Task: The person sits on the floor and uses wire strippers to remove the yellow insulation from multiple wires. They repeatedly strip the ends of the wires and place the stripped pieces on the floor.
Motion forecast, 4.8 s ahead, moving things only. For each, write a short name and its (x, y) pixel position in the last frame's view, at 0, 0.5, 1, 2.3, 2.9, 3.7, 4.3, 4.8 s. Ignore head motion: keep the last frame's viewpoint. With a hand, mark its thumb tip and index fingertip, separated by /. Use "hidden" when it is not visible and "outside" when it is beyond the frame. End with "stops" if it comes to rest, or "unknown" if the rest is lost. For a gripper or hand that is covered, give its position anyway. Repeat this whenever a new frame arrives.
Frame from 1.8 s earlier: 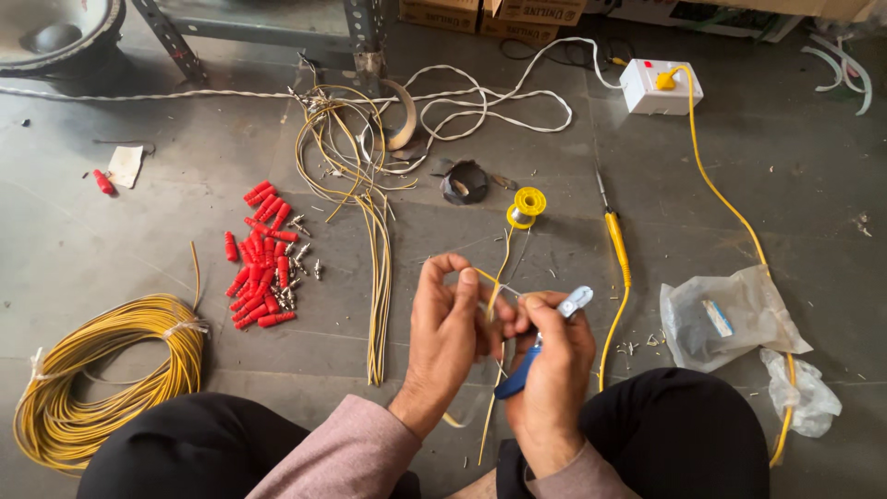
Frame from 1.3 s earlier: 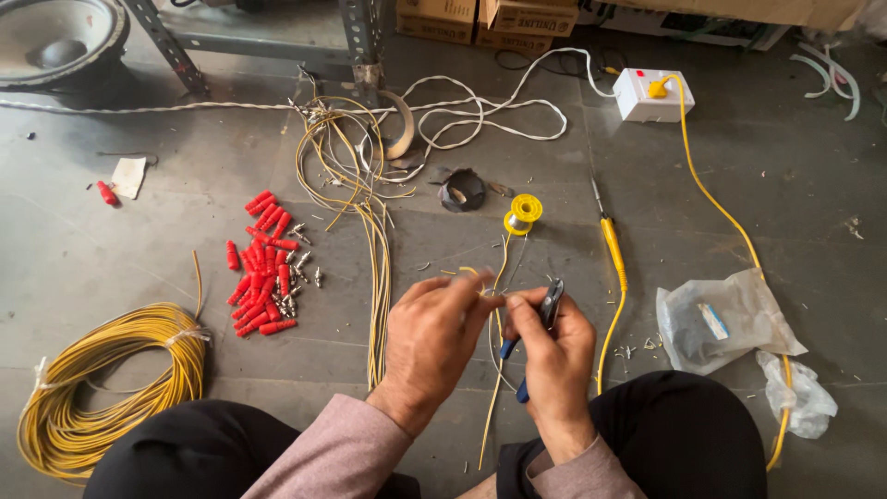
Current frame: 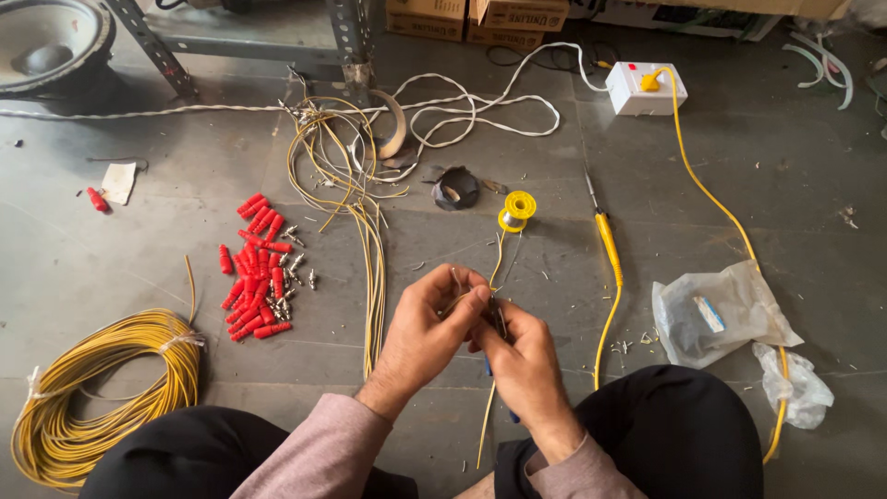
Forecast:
blue-handled wire strippers: (499, 340) (504, 339) (505, 340) (535, 360) (555, 311) (511, 332) (509, 334) (502, 333)
short yellow and gray wire: (467, 294) (468, 299) (468, 299) (470, 317) (482, 303) (469, 301) stops
left hand: (482, 294)/(482, 295) (494, 298)/(491, 296) (494, 301)/(490, 296) (504, 301)/(488, 276) (489, 315)/(494, 321) (486, 302)/(486, 292) (487, 308)/(489, 297) (485, 294)/(487, 290)
right hand: (474, 315)/(464, 319) (484, 310)/(472, 319) (486, 310)/(475, 326) (498, 323)/(510, 317) (521, 295)/(520, 291) (480, 310)/(474, 294) (479, 313)/(470, 305) (480, 307)/(471, 314)

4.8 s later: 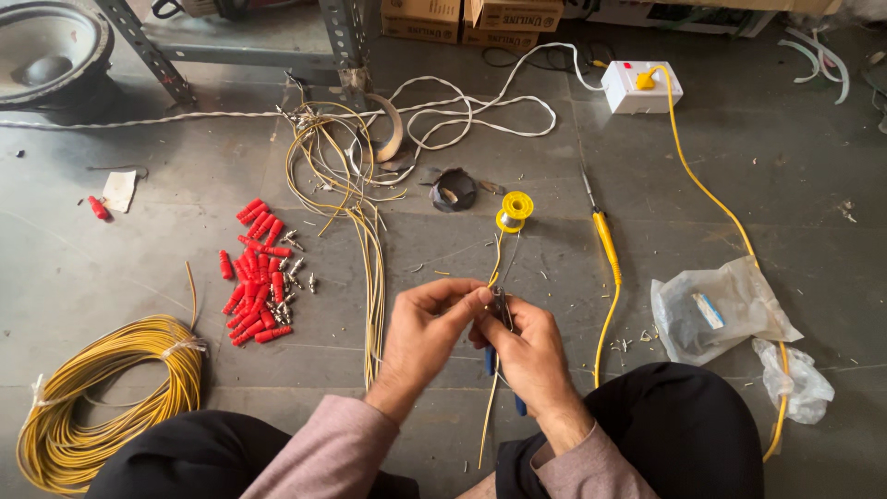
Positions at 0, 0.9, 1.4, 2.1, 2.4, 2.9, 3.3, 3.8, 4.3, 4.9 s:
blue-handled wire strippers: (502, 333) (500, 335) (500, 336) (501, 334) (500, 336) (503, 346) (483, 353) (470, 366) (581, 318) (555, 300)
short yellow and gray wire: (464, 302) (458, 303) (459, 306) (460, 308) (461, 309) (452, 312) (443, 306) (412, 317) (500, 296) (500, 296)
left hand: (484, 294)/(486, 290) (480, 293)/(482, 292) (482, 296)/(482, 293) (486, 300)/(485, 295) (486, 300)/(484, 296) (451, 295)/(451, 292) (447, 277)/(453, 283) (384, 254)/(395, 259) (365, 280)/(361, 286) (368, 319)/(364, 316)
right hand: (479, 307)/(471, 315) (478, 308)/(464, 309) (477, 308)/(466, 311) (480, 310)/(467, 313) (480, 307)/(469, 316) (484, 314)/(470, 307) (462, 321)/(449, 317) (440, 353)/(436, 354) (564, 288)/(556, 280) (570, 293)/(557, 281)

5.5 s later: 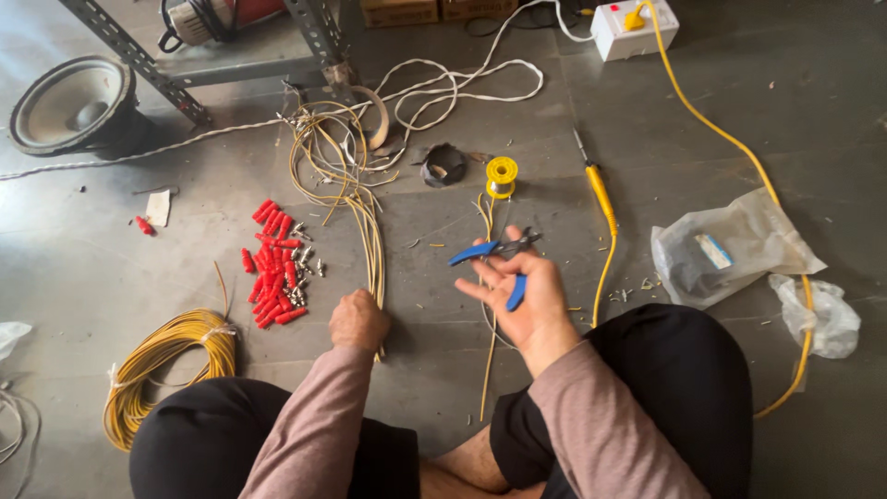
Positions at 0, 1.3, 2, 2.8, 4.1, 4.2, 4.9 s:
blue-handled wire strippers: (502, 261) (450, 266) (444, 268) (448, 274) stops
short yellow and gray wire: (374, 284) (403, 210) (385, 209) (394, 209) stops
left hand: (373, 305)/(371, 303) (425, 246)/(424, 246) (399, 223)/(410, 235) (407, 232)/(413, 241) (407, 228)/(416, 241) (406, 229)/(415, 241) (413, 232)/(419, 245)
right hand: (508, 265)/(509, 229) (434, 265)/(432, 268) (427, 278)/(422, 270) (430, 284)/(430, 281) (430, 289)/(423, 285) stops

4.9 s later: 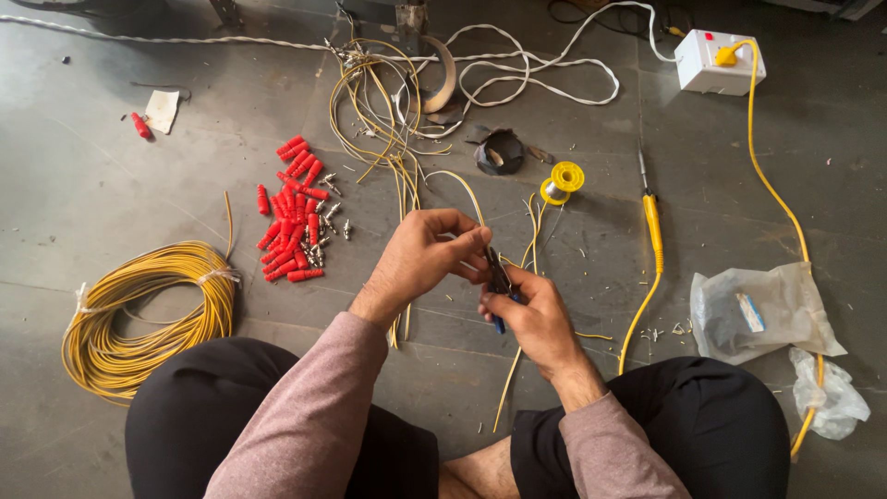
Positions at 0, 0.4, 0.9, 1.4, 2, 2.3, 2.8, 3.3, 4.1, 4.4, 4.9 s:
blue-handled wire strippers: (500, 283) (501, 284) (501, 279) (503, 281) (505, 281) (509, 280) (524, 281) (534, 270) (539, 274) (570, 275) (522, 285)
short yellow and gray wire: (471, 195) (471, 195) (470, 195) (470, 196) (470, 196) (471, 198) (464, 194) (482, 239) (489, 252) (493, 265) (479, 247)
left hand: (484, 231)/(481, 244) (484, 233)/(483, 244) (484, 224)/(484, 239) (485, 227)/(484, 239) (488, 231)/(489, 241) (487, 227)/(487, 240) (475, 213)/(477, 227) (500, 250)/(500, 226) (516, 248)/(504, 215) (525, 270)/(518, 267) (512, 247)/(511, 242)
right hand: (487, 299)/(476, 289) (487, 297)/(478, 289) (488, 293)/(477, 284) (489, 296)/(477, 284) (490, 294)/(479, 284) (494, 296)/(483, 291) (493, 277)/(495, 266) (516, 264)/(510, 266) (517, 268)/(509, 278) (551, 252)/(543, 260) (500, 295)/(493, 273)

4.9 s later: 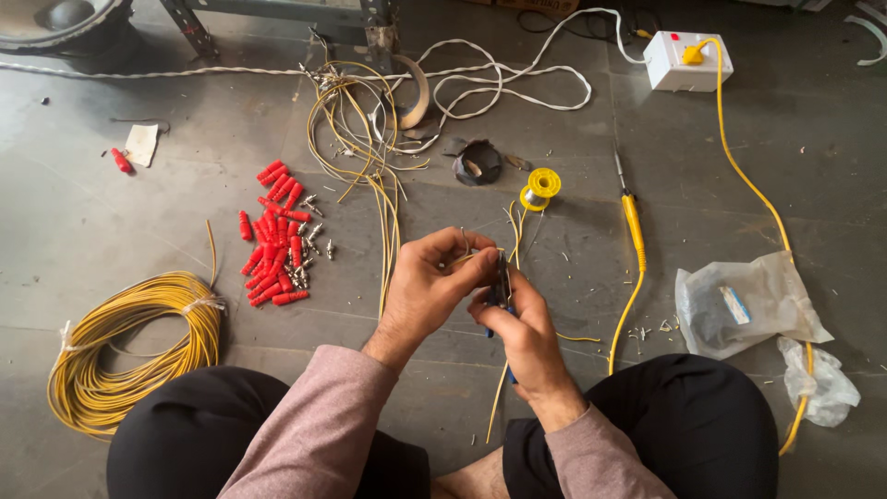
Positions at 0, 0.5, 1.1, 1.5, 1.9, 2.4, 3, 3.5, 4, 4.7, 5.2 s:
blue-handled wire strippers: (502, 294) (506, 295) (507, 297) (525, 329) (543, 321) (559, 275) (551, 291) (513, 289) (516, 291) (513, 293) (513, 299)
short yellow and gray wire: (457, 259) (457, 266) (464, 284) (473, 289) (482, 286) (494, 272) (479, 267) (472, 270) (469, 270) (469, 267) (460, 261)
left hand: (490, 257)/(489, 252) (495, 263)/(493, 255) (484, 264)/(486, 252) (501, 276)/(499, 260) (512, 279)/(499, 250) (501, 269)/(504, 276) (494, 260)/(495, 260) (495, 263)/(496, 260) (493, 272)/(496, 263) (493, 265)/(494, 260) (480, 251)/(479, 250)
right hand: (481, 306)/(473, 283) (483, 299)/(479, 288) (498, 289)/(496, 283) (484, 299)/(506, 284) (514, 287)/(520, 284) (532, 266)/(530, 262) (531, 265)/(524, 252) (495, 297)/(486, 272) (495, 295)/(485, 279) (495, 295)/(485, 282) (493, 288)/(482, 272)

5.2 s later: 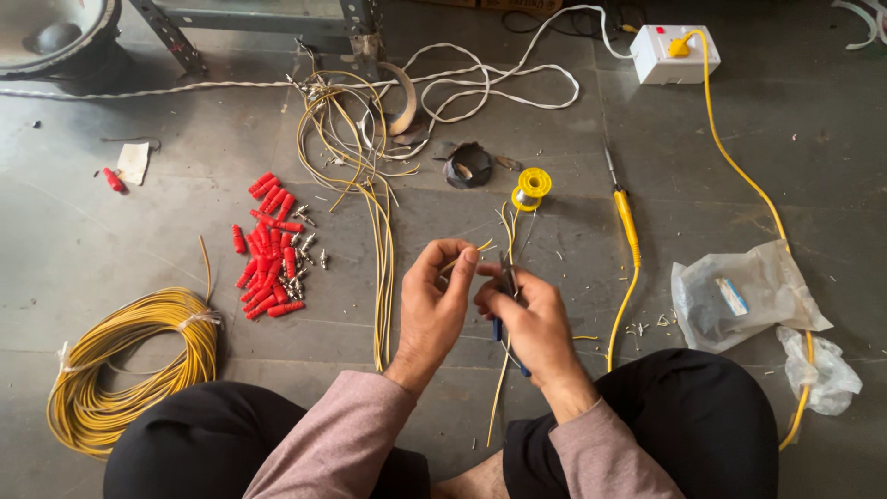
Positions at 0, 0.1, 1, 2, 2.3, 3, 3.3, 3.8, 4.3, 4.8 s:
blue-handled wire strippers: (507, 299) (502, 298) (500, 296) (506, 293) (499, 289) (502, 270) (501, 267) (503, 269) (502, 277) (490, 288)
short yellow and gray wire: (452, 265) (453, 266) (454, 269) (462, 266) (460, 266) (466, 258) (467, 256) (467, 256) (467, 257) (458, 263)
right hand: (486, 290)/(476, 274) (482, 294)/(472, 276) (481, 295)/(471, 285) (490, 293)/(488, 291) (485, 292)/(481, 288) (475, 270)/(474, 262) (475, 275)/(473, 263) (466, 279)/(464, 260) (475, 268)/(481, 262) (475, 295)/(467, 293)

